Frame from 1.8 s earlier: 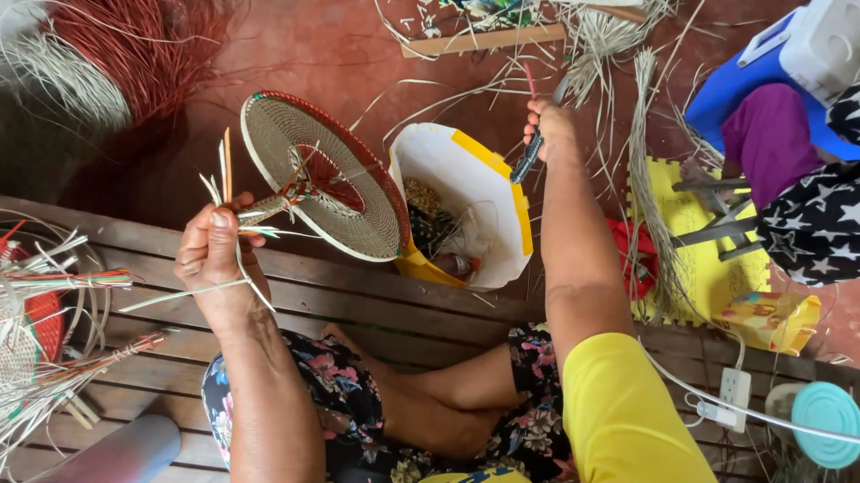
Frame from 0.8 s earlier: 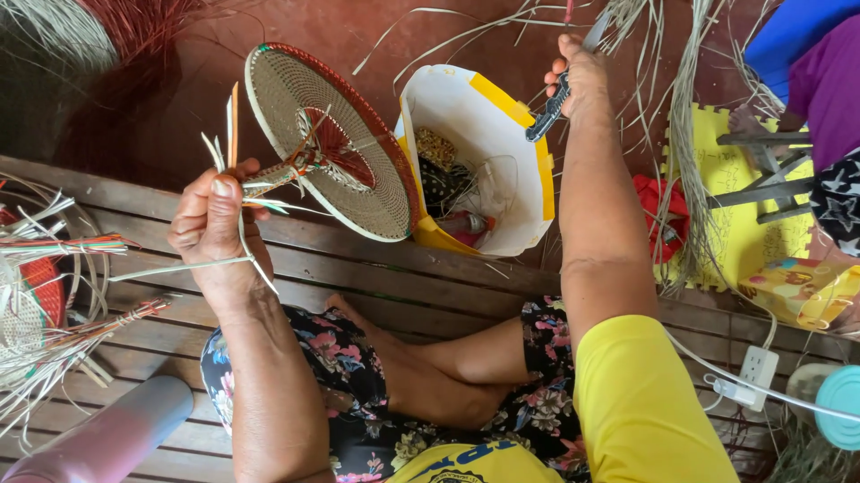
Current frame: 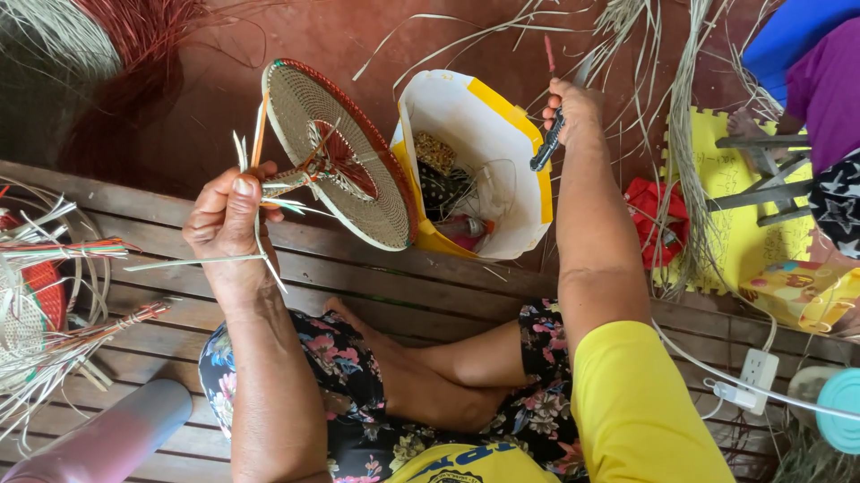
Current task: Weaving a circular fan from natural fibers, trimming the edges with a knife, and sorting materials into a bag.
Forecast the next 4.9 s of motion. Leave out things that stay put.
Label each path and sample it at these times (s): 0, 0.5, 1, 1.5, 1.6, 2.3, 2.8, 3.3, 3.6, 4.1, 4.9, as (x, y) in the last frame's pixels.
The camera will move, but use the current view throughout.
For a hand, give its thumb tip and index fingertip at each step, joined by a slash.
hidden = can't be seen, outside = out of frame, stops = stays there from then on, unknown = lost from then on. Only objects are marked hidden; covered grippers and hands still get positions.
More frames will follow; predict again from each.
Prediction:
round woven fan with red and green rim: (336, 156) (337, 157) (339, 150) (353, 141) (354, 140) (376, 165) (521, 301) (531, 327) (536, 355) (551, 379) (498, 388)
knife with black handle: (560, 118) (557, 121) (540, 47) (522, 35) (522, 33) (518, 133) (461, 397) (477, 398) (484, 403) (500, 428) (472, 378)
short red fiber strip: (550, 55) (534, 75) outside outside outside hidden hidden hidden hidden hidden hidden
left hand: (249, 181)/(254, 177) (256, 176)/(260, 172) (272, 174)/(272, 171) (298, 184)/(292, 177) (299, 185)/(293, 178) (323, 214)/(319, 206) (372, 354)/(380, 345) (375, 420)/(385, 402) (403, 462)/(405, 436) (426, 478)/(423, 451) (442, 441)/(437, 419)
right hand: (550, 81)/(546, 90) (542, 90)/(539, 96) (530, 15)/(524, 23) (512, 5)/(504, 14) (512, 4)/(504, 11) (522, 94)/(516, 107) (462, 387)/(451, 385) (465, 395)/(467, 391) (455, 403)/(480, 391) (482, 428)/(495, 407) (467, 385)/(458, 368)

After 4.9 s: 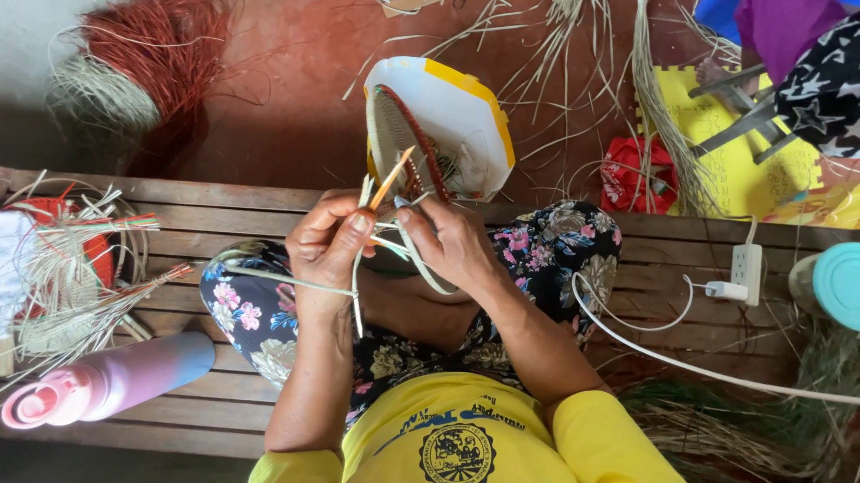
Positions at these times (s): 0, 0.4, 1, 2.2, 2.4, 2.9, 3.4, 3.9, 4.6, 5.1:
round woven fan with red and green rim: (407, 172) (382, 202) (371, 198) (352, 217) (362, 214) (381, 212) (372, 217) (353, 215) (363, 212) (375, 193)
knife with black handle: (414, 215) (471, 138) (494, 126) (407, 215) (417, 204) (429, 218) (464, 213) (382, 175) (422, 185) (444, 191)
left hand: (367, 213)/(369, 211) (320, 188)/(326, 191) (305, 139)/(315, 150) (362, 140)/(376, 145) (373, 148)/(385, 146) (372, 156)/(388, 169) (325, 173)/(341, 187) (333, 172)/(345, 181) (355, 175)/(368, 182) (357, 92)/(368, 108)
right hand: (405, 213)/(405, 215) (459, 140)/(465, 162) (486, 128)/(486, 154) (386, 150)/(376, 125) (395, 152)/(392, 133) (401, 174)/(406, 160) (443, 176)/(425, 146) (341, 185)/(336, 160) (396, 117)/(401, 126) (399, 144)/(410, 105)

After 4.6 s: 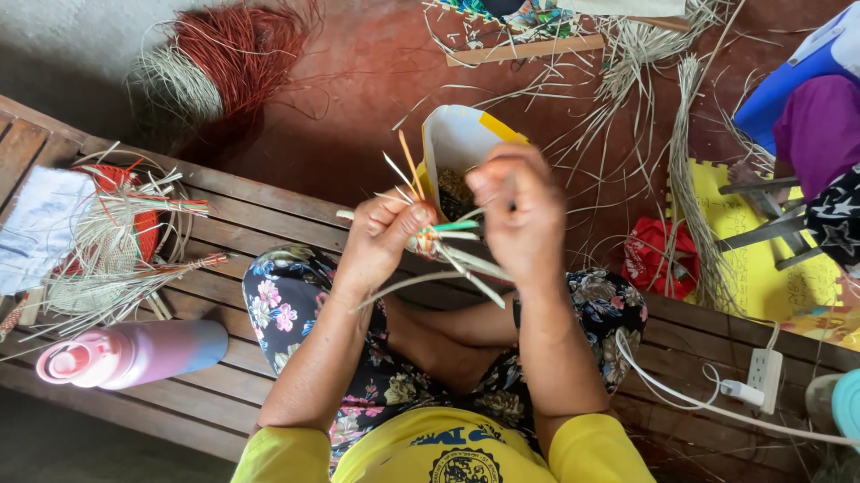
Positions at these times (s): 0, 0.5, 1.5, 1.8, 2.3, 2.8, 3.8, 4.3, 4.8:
round woven fan with red and green rim: (427, 241) (440, 228) (452, 222) (441, 226) (419, 169) (395, 179) (365, 218) (407, 254) (410, 253)
knife with black handle: (484, 228) (499, 237) (505, 185) (494, 181) (522, 306) (457, 332) (484, 360) (477, 352) (467, 354)
left hand: (429, 207)/(437, 215) (449, 136)/(454, 151) (444, 143)/(466, 113) (468, 147)/(487, 124) (309, 97)/(299, 78) (236, 177)/(218, 167) (251, 184)/(238, 180) (322, 197)/(309, 194) (335, 207)/(316, 205)
right hand: (485, 166)/(488, 174) (468, 186)/(485, 154) (488, 131)/(483, 141) (483, 125)/(469, 136) (501, 265)/(496, 270) (452, 347)/(450, 338) (469, 368)/(470, 351) (470, 358)/(466, 348) (464, 362)/(461, 347)

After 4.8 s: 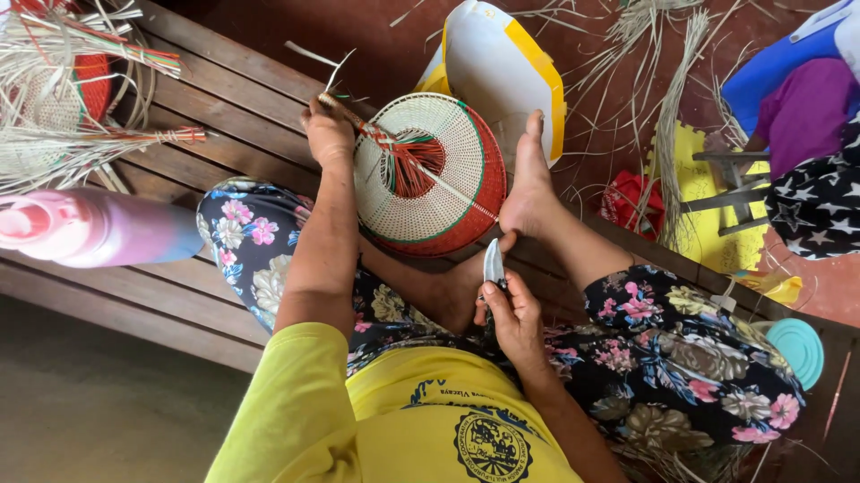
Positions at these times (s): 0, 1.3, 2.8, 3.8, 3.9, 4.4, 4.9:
round woven fan with red and green rim: (423, 172) (412, 179) (413, 174) (422, 171) (421, 170) (450, 133) (436, 138)
knife with black handle: (492, 279) (386, 169) (409, 177) (531, 164) (535, 170) (554, 170) (501, 190)
left hand: (338, 105)/(315, 100) (366, 177)/(367, 173) (420, 46)/(403, 21) (361, 116)/(349, 112) (359, 117)/(346, 110) (355, 71)/(362, 85) (352, 105)/(351, 97)
right hand: (489, 287)/(485, 272) (397, 180)/(393, 165) (408, 175)/(403, 158) (526, 147)/(531, 142) (530, 152)/(537, 153) (544, 158)/(544, 155) (488, 184)/(487, 184)

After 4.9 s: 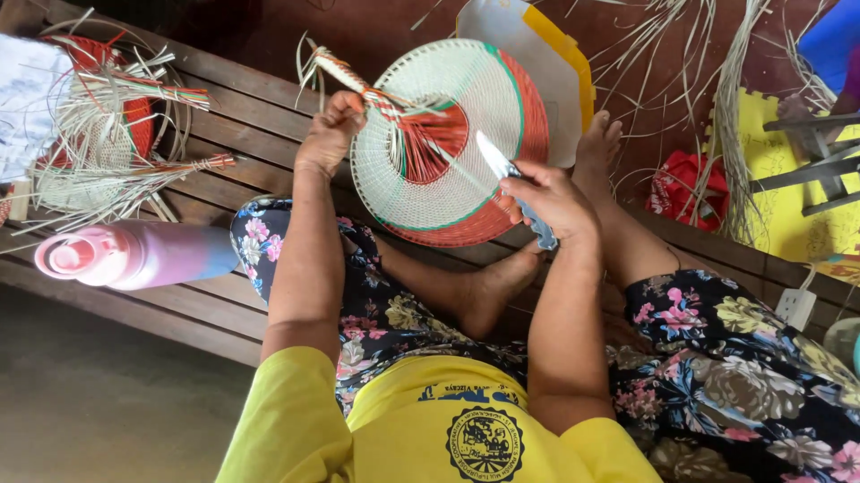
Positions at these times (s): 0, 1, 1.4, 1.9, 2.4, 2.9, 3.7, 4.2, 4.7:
round woven fan with red and green rim: (443, 142) (460, 175) (467, 177) (458, 181) (469, 188) (473, 189) (290, 70) (310, 61) (318, 24)
knife with black handle: (516, 189) (504, 162) (479, 165) (474, 181) (438, 198) (436, 207) (585, 88) (537, 202) (540, 201)
left hand: (363, 117)/(361, 110) (410, 141)/(414, 109) (416, 115)/(415, 110) (410, 119)/(407, 121) (423, 132)/(419, 116) (422, 129)/(418, 114) (226, 105)/(226, 110) (246, 94)/(250, 105) (266, 75)/(255, 70)
right hand: (501, 184)/(501, 185) (498, 155)/(495, 164) (470, 166)/(482, 175) (464, 182)/(472, 194) (424, 205)/(441, 213) (419, 218)/(433, 220) (570, 80)/(579, 91) (555, 162)/(540, 174) (555, 149)/(541, 169)

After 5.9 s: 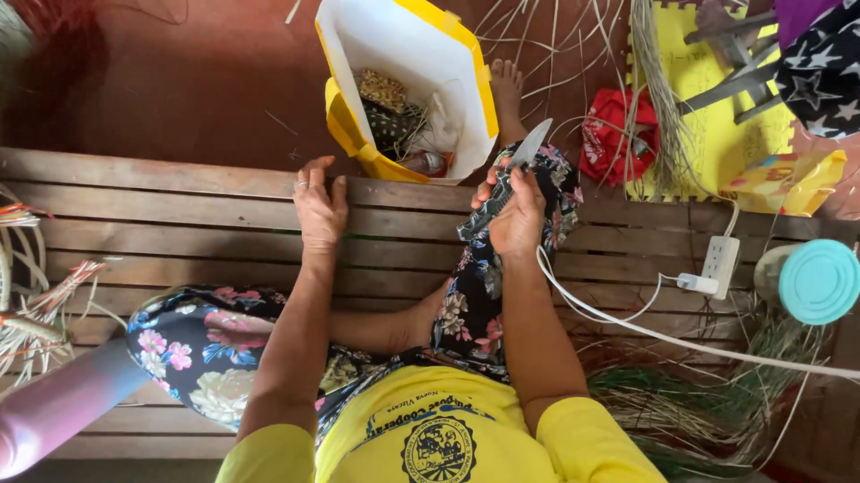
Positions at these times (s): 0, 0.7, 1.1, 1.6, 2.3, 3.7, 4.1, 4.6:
knife with black handle: (505, 181) (496, 185) (499, 184) (489, 186) (461, 184) (413, 132) (317, 52) (370, 111)
yellow and white tote bag: (407, 91) (390, 92) (415, 82) (373, 83) (347, 87) (349, 96) stops
left hand: (338, 176)/(329, 157) (360, 153)/(340, 161) (362, 117)/(349, 116) (305, 122)/(298, 124) (402, 182)/(388, 170) (338, 164)/(336, 143) (241, 132)/(233, 125) (258, 130)/(249, 125)
right hand: (513, 171)/(503, 161) (509, 177)/(494, 169) (507, 178)/(495, 170) (497, 177)/(485, 171) (465, 174)/(455, 170) (411, 128)/(404, 121) (310, 51)/(307, 48) (373, 124)/(372, 124)

